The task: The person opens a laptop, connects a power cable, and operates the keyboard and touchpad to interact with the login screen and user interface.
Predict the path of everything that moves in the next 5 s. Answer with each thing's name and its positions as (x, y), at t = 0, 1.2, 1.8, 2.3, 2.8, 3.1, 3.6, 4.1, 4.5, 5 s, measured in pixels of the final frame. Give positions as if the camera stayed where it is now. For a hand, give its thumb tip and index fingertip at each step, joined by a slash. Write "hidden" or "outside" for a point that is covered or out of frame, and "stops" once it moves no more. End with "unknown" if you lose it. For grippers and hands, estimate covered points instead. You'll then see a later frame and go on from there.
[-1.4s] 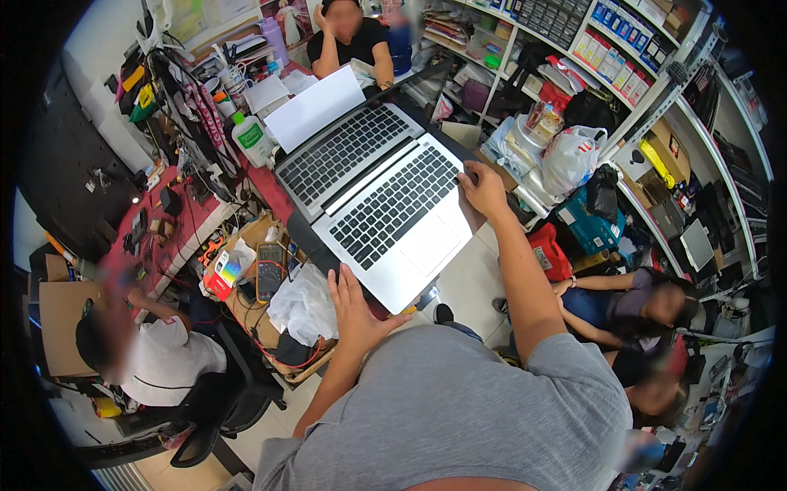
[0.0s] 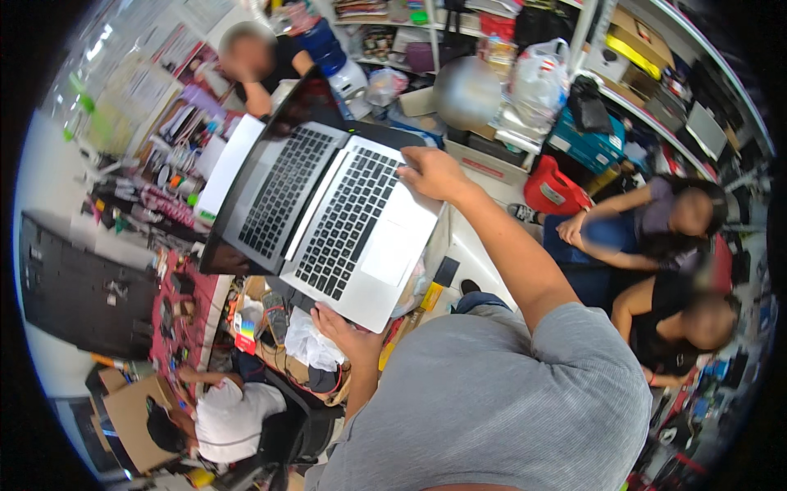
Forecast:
left hand: (377, 311)/(320, 304) (335, 321)/(306, 313) (341, 318)/(311, 317) (342, 318)/(312, 317) (337, 322)/(309, 321) (338, 323)/(309, 319) (336, 320)/(312, 317) (340, 316)/(313, 313) (341, 314)/(315, 314) (349, 308)/(315, 309)
right hand: (398, 173)/(404, 158) (453, 196)/(438, 179) (397, 140)/(383, 133) (381, 138)/(372, 135) (437, 146)/(432, 144) (434, 172)/(428, 170) (435, 187)/(432, 181) (434, 187)/(431, 183) (436, 144)/(432, 138) (407, 175)/(397, 141)

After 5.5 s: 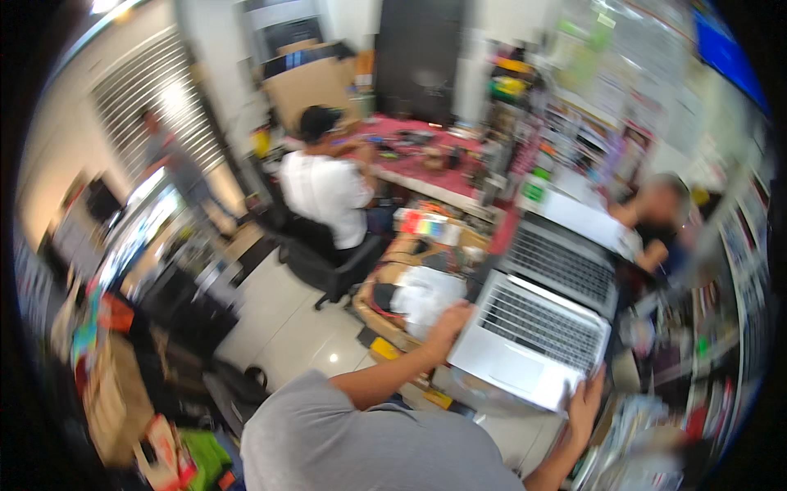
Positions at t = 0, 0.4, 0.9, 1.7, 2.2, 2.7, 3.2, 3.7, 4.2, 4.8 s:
left hand: (466, 330)/(473, 309) (444, 333)/(464, 307) (514, 210)/(522, 196) (510, 189)/(514, 197) (501, 223)/(499, 205) (455, 371)/(462, 301) (450, 381)/(458, 301) (450, 380)/(460, 301) (448, 379)/(460, 302) (439, 372)/(453, 296)
right hand: (580, 384)/(600, 364) (581, 375)/(600, 356) (571, 369)/(597, 357) (567, 367)/(594, 355) (586, 326)/(593, 322) (589, 319)/(592, 316) (598, 325)/(597, 323) (582, 321)/(588, 318) (579, 322)/(589, 317) (585, 350)/(589, 347)

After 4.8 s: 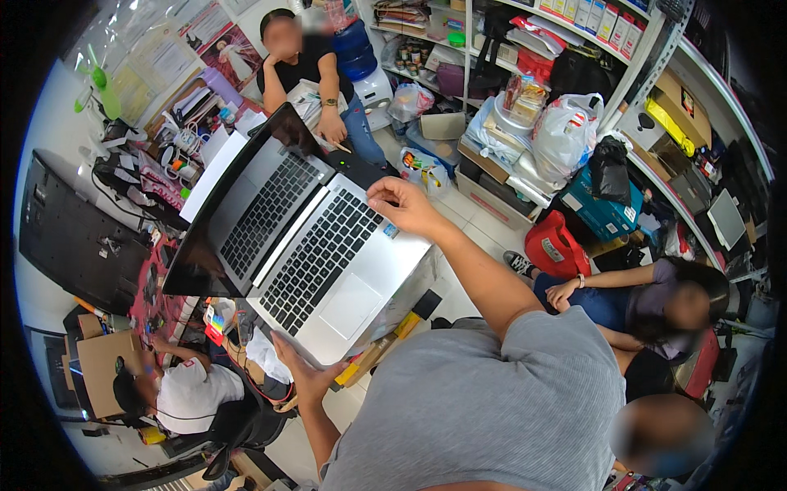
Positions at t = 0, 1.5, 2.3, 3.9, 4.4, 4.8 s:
left hand: (350, 366)/(274, 334) (355, 358)/(279, 328) (245, 346)/(237, 336) (290, 339)/(268, 308) (302, 342)/(266, 302) (299, 345)/(267, 304)
right hand: (369, 206)/(369, 198) (379, 195)/(379, 188) (433, 236)/(436, 231) (408, 346)/(412, 338) (412, 361)/(417, 353) (413, 363)/(418, 355)

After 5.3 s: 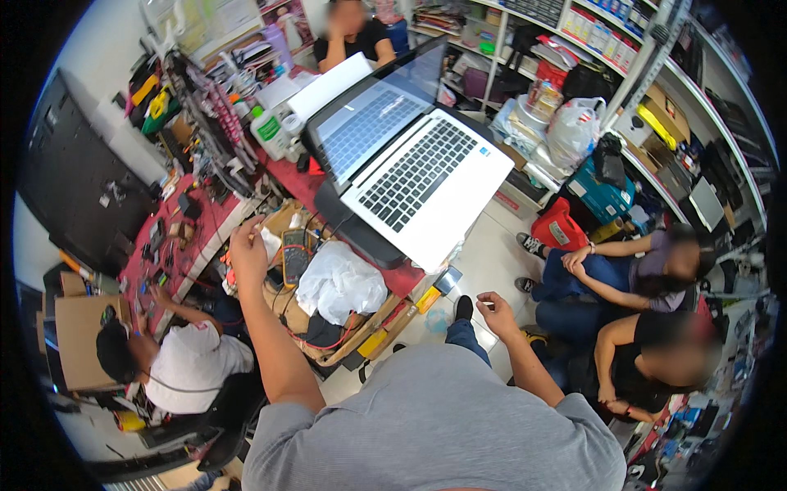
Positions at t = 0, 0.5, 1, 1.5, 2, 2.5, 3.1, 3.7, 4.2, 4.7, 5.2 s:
left hand: (258, 233)/(259, 219) (413, 303)/(366, 256) (429, 289)/(359, 254) (432, 288)/(356, 257) (433, 291)/(355, 251) (382, 283)/(360, 264) (262, 272)/(233, 267) (349, 252)/(328, 229) (296, 158)/(282, 134) (272, 133)/(279, 135) (255, 122)/(265, 126)
right hand: (477, 304)/(478, 297) (519, 198)/(519, 193) (449, 89)/(444, 97) (436, 96)/(427, 112) (480, 144)/(471, 136) (497, 148)/(489, 140) (518, 166)/(517, 155) (498, 159)/(506, 147) (462, 131)/(455, 125) (452, 141)/(447, 129) (454, 141)/(450, 127)

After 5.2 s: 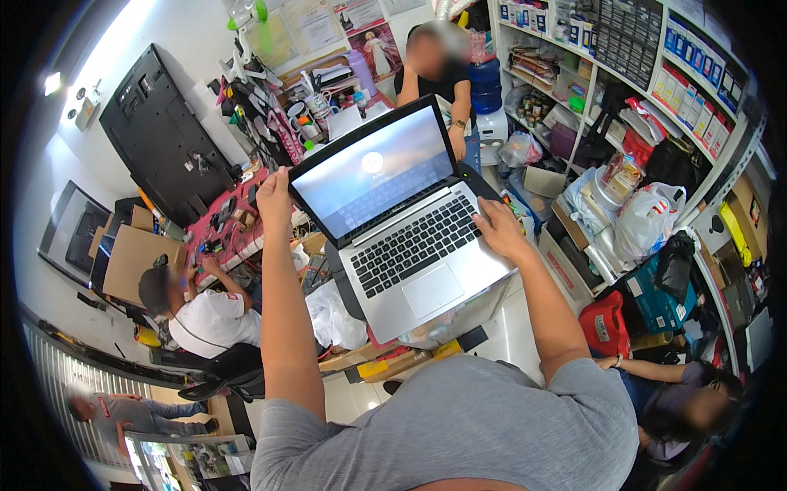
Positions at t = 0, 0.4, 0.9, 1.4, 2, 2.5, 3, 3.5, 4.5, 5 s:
left hand: (281, 168)/(293, 170) (281, 177)/(285, 172) (396, 334)/(345, 299) (409, 339)/(355, 298) (405, 338)/(354, 298) (400, 340)/(354, 299) (404, 339)/(354, 298) (405, 339)/(354, 298) (382, 331)/(339, 296) (382, 328)/(341, 292)
right hand: (476, 217)/(481, 198) (475, 218)/(481, 198) (476, 222)/(483, 200) (472, 224)/(482, 199) (468, 232)/(482, 199) (463, 235)/(478, 200) (467, 236)/(481, 199) (468, 236)/(480, 199) (449, 234)/(464, 197) (450, 233)/(467, 196)

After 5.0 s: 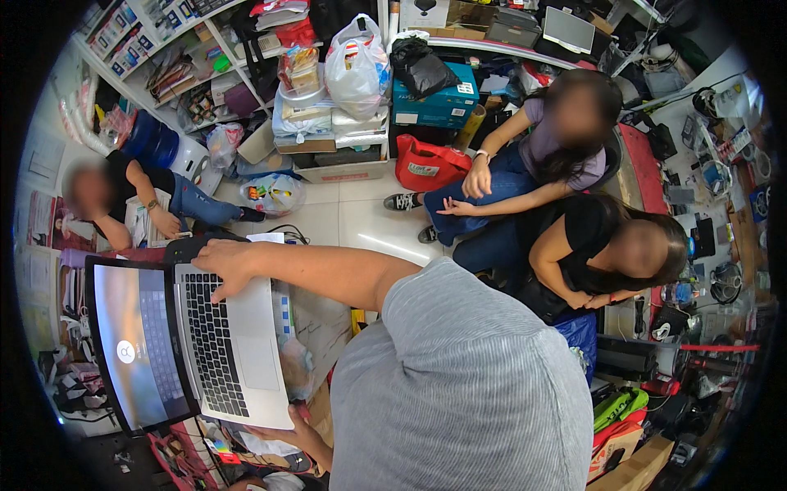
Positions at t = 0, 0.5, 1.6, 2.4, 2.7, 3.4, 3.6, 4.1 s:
left hand: (290, 405)/(245, 423) (293, 407)/(251, 425) (293, 413)/(254, 426) (293, 411)/(254, 430) (285, 402)/(247, 424) (279, 382)/(236, 401) (279, 380)/(236, 399) (290, 405)/(251, 423)

